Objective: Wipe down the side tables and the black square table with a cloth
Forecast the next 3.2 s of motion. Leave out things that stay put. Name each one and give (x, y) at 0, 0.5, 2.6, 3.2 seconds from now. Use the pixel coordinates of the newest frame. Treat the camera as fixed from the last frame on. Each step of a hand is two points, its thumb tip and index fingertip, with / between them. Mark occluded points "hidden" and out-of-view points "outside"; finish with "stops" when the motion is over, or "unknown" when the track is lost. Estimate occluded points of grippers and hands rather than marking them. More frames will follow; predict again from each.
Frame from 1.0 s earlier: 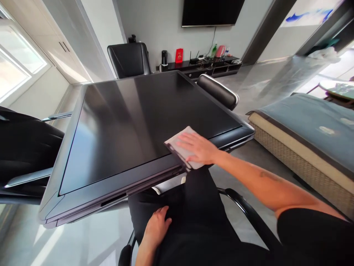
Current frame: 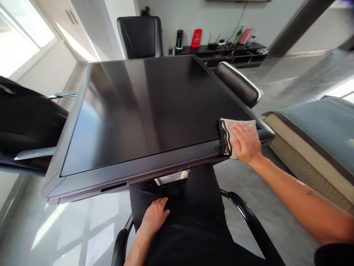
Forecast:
folded gray cloth: (235, 138) (146, 162) (70, 147) (69, 184)
right hand: (231, 139)/(229, 126) (142, 180)/(126, 163) (44, 160)/(55, 154) (57, 207)/(40, 192)

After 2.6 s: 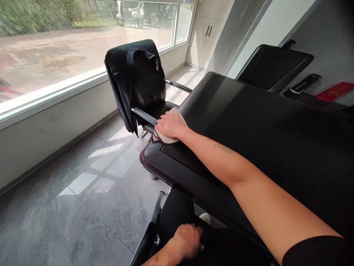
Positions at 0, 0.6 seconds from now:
folded gray cloth: (170, 126) (159, 156)
left hand: (204, 253)/(199, 237) (195, 250)/(197, 235)
right hand: (155, 125)/(157, 124) (146, 166)/(146, 147)

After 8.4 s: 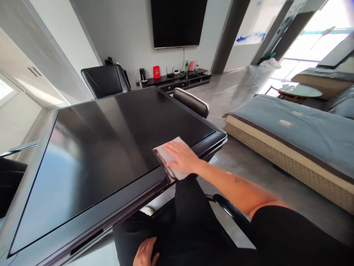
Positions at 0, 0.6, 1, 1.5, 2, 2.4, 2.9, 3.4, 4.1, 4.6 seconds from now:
folded gray cloth: (174, 158) (218, 134) (189, 151) (125, 190) (143, 183) (205, 141) (205, 141) (131, 189) (156, 170) (194, 149)
left hand: (152, 252)/(157, 239) (155, 253)/(159, 237) (155, 253)/(160, 237) (153, 255)/(159, 238) (152, 255)/(158, 239) (154, 256)/(159, 239) (156, 255)/(160, 237) (155, 259)/(160, 239) (154, 263)/(159, 241) (157, 259)/(160, 240)
right hand: (166, 164)/(163, 147) (214, 129)/(215, 125) (182, 154)/(179, 142) (104, 208)/(106, 185) (132, 196)/(128, 175) (199, 141)/(196, 132) (199, 142)/(197, 132) (118, 214)/(108, 190) (157, 189)/(143, 171) (199, 162)/(188, 152)

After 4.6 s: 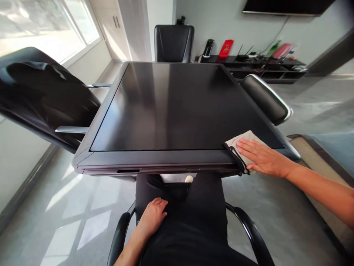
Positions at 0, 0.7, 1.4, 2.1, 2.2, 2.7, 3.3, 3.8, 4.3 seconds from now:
folded gray cloth: (246, 151) (168, 152) (85, 157) (142, 165) (141, 165) (95, 166) (140, 165) (228, 164) (277, 160)
right hand: (244, 167)/(234, 152) (159, 165)/(149, 146) (74, 175)/(60, 170) (143, 180)/(115, 179) (143, 180)/(116, 180) (88, 183)/(74, 177) (136, 179)/(122, 176) (222, 172)/(209, 172) (276, 173)/(262, 172)

